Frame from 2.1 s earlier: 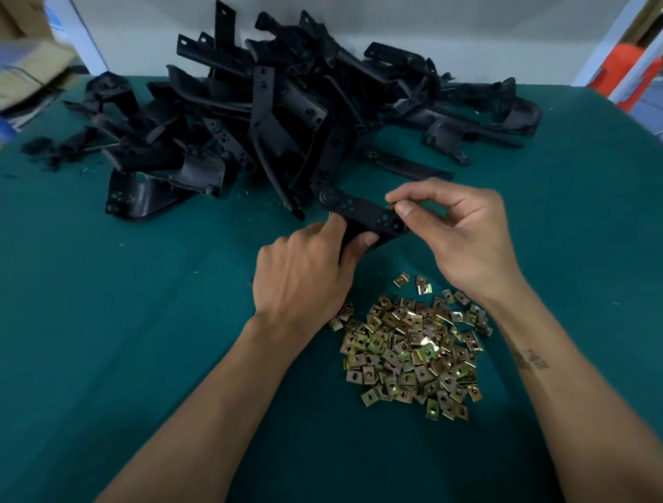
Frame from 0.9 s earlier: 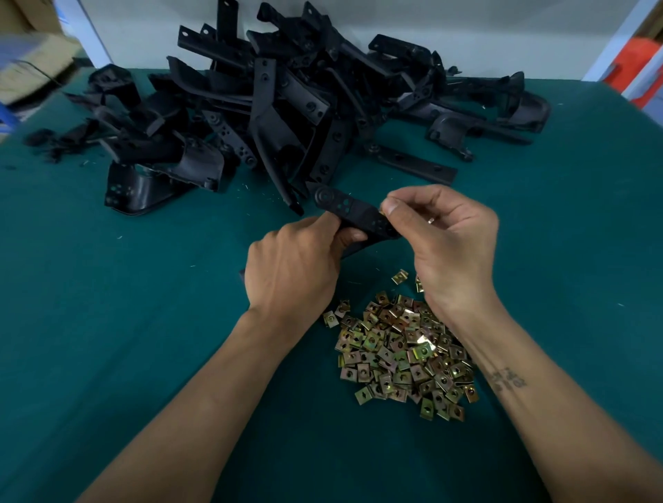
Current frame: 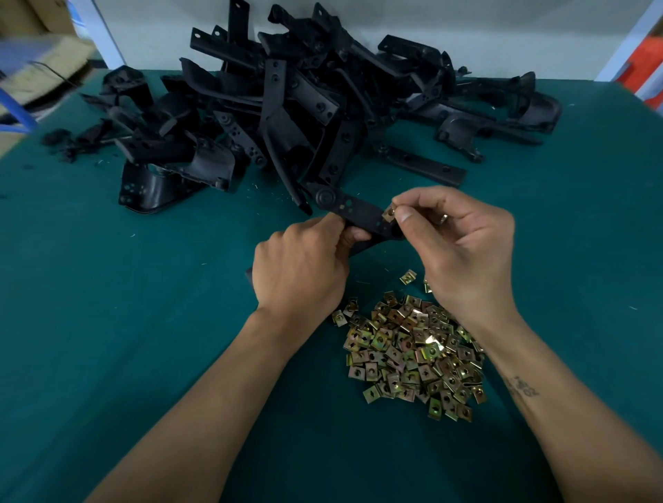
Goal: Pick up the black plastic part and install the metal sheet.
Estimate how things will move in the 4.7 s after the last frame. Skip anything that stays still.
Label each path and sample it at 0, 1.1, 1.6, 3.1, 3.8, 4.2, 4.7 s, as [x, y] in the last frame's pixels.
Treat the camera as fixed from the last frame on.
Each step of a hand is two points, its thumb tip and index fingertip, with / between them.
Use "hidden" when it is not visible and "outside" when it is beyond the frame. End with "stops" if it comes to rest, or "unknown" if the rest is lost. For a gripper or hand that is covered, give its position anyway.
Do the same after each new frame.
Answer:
black plastic bracket: [360, 218] [358, 214] [380, 228] [386, 235] [382, 237] [365, 214] outside
small brass metal clip: [390, 214] [379, 213] [402, 235] [409, 251] [402, 246] [387, 217] hidden
small brass metal clip: [408, 277] [401, 275] [431, 191] [387, 207] [370, 223] [349, 199] outside
left hand: [355, 219]/[331, 241] [364, 222]/[341, 227] [381, 234]/[351, 242] [391, 243]/[368, 240] [370, 237]/[346, 252] [358, 223]/[341, 237] outside
right hand: [399, 210]/[396, 199] [400, 282]/[394, 275] [432, 202]/[419, 182] [389, 208]/[394, 197] [400, 206]/[378, 220] [377, 240]/[387, 183] outside

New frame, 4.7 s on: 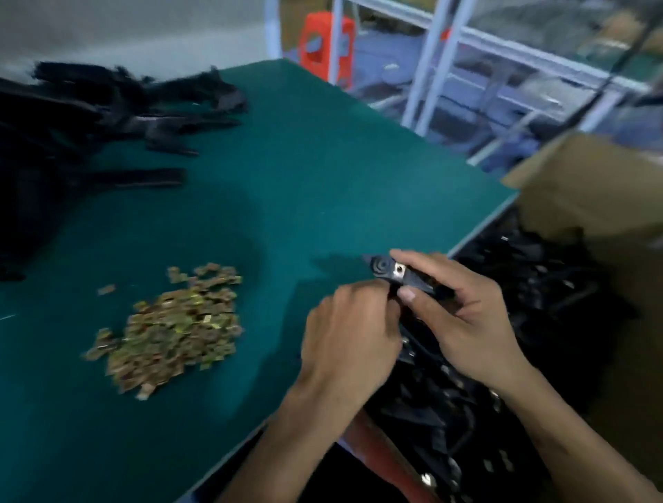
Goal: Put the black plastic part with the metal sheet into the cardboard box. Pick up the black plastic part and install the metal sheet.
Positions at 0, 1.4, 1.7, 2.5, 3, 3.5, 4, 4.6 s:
black plastic bracket: [119, 178] [119, 178] [119, 178] [118, 215] [102, 223] [6, 199] outside outside
left hand: [393, 293]/[386, 302] [423, 364]/[435, 343] [95, 240]/[116, 238] [81, 254]/[97, 253] [79, 254]/[92, 244] [36, 236]/[47, 232] [18, 245]/outside [42, 244]/[38, 279]
right hand: [400, 286]/[393, 252] [514, 353]/[509, 356] [355, 202]/[352, 196] [158, 193]/[183, 207] [109, 226]/[140, 222] [66, 214]/[96, 214] [77, 265]/[62, 289] [143, 284]/[137, 285]

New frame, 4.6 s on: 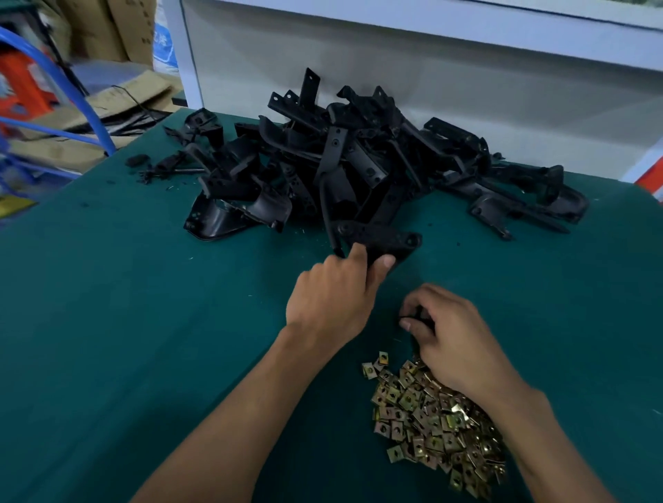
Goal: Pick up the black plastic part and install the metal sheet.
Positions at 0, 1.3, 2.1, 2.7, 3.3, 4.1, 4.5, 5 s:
black plastic bracket: [375, 244] [408, 278] [413, 281] [419, 278] [411, 277] [409, 265] [411, 268] [417, 281]
small brass metal clip: hidden [451, 273] [444, 285] [451, 279] [442, 280] [433, 273] [432, 275] [439, 293]
small brass metal clip: [456, 346] [456, 346] [456, 346] [456, 346] [456, 346] [456, 346] [452, 344] [481, 282]
left hand: [390, 254]/[357, 270] [430, 297]/[392, 289] [431, 302]/[393, 292] [429, 296]/[387, 293] [424, 295]/[391, 286] [416, 283]/[375, 292] [417, 286]/[374, 295] [425, 299]/[386, 292]
right hand: [403, 319]/[403, 319] [458, 281]/[468, 274] [456, 289]/[458, 286] [453, 283]/[463, 281] [447, 290]/[451, 281] [493, 272]/[460, 282] [447, 353]/[453, 348] [480, 285]/[486, 278]

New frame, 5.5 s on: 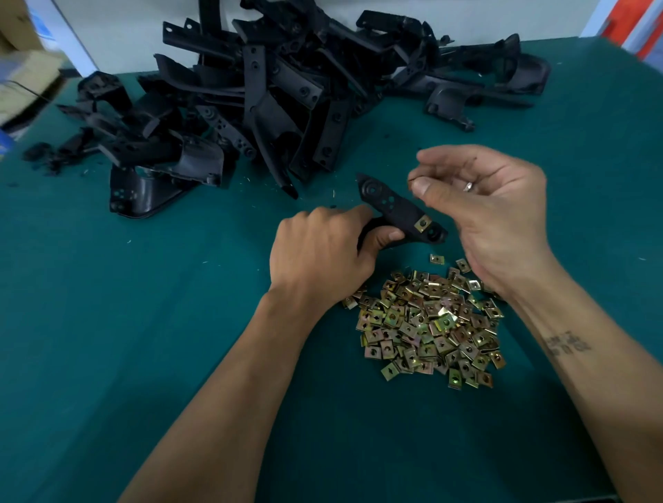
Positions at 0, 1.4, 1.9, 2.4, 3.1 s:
small brass metal clip: [412, 183] [413, 194] [404, 203] [394, 203] [385, 196]
left hand: [402, 223]/[371, 217] [411, 226]/[380, 216] [402, 216]/[369, 223] [382, 207]/[348, 234] [381, 207]/[360, 223]
right hand: [413, 189]/[420, 160] [419, 187]/[417, 178] [408, 182]/[412, 174] [409, 185]/[404, 182] [388, 205]/[389, 172]

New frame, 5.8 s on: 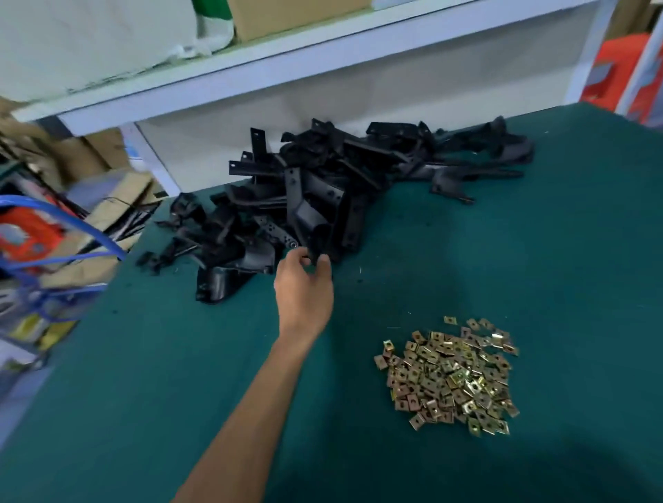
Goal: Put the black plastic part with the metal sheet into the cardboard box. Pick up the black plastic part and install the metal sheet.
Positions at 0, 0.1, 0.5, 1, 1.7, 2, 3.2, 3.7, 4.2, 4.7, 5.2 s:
black plastic bracket: [308, 218] [308, 218] hidden hidden [356, 257] [363, 262] [367, 257] [370, 257] [372, 257] [370, 257] [365, 254]
small brass metal clip: [450, 320] [450, 320] [450, 320] [450, 320] [435, 263] [428, 237] [416, 249] [411, 252] [413, 256] [408, 261] [400, 252]

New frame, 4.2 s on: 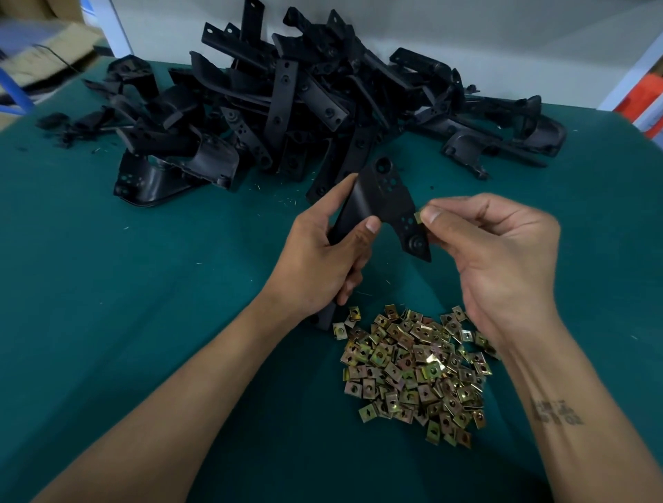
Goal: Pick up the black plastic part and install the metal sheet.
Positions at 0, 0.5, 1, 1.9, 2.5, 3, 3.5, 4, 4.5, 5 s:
black plastic bracket: [368, 203] [366, 203] [359, 197] [366, 204] [379, 221] [383, 221] stops
small brass metal clip: [418, 217] [412, 220] [397, 209] [402, 216] [413, 244] [411, 249] [414, 253] [416, 256] stops
small brass metal clip: hidden hidden hidden [459, 309] [443, 214] [448, 201] [443, 207] [435, 209] [429, 208] [423, 212]
left hand: [373, 219]/[356, 170] [372, 218]/[355, 172] [365, 214]/[356, 182] [369, 223]/[359, 183] [380, 235]/[387, 193] [382, 239]/[388, 193] [385, 243]/[387, 193] [384, 244]/[385, 194] [383, 242]/[381, 192] [385, 243]/[381, 190]
right hand: [421, 215]/[433, 207] [419, 214]/[423, 219] [467, 199]/[441, 235] [454, 312]/[452, 309] [449, 214]/[447, 204] [440, 210]/[446, 186] [449, 207]/[447, 196] [438, 208]/[447, 192] [434, 206]/[446, 203] [432, 221]/[436, 220]

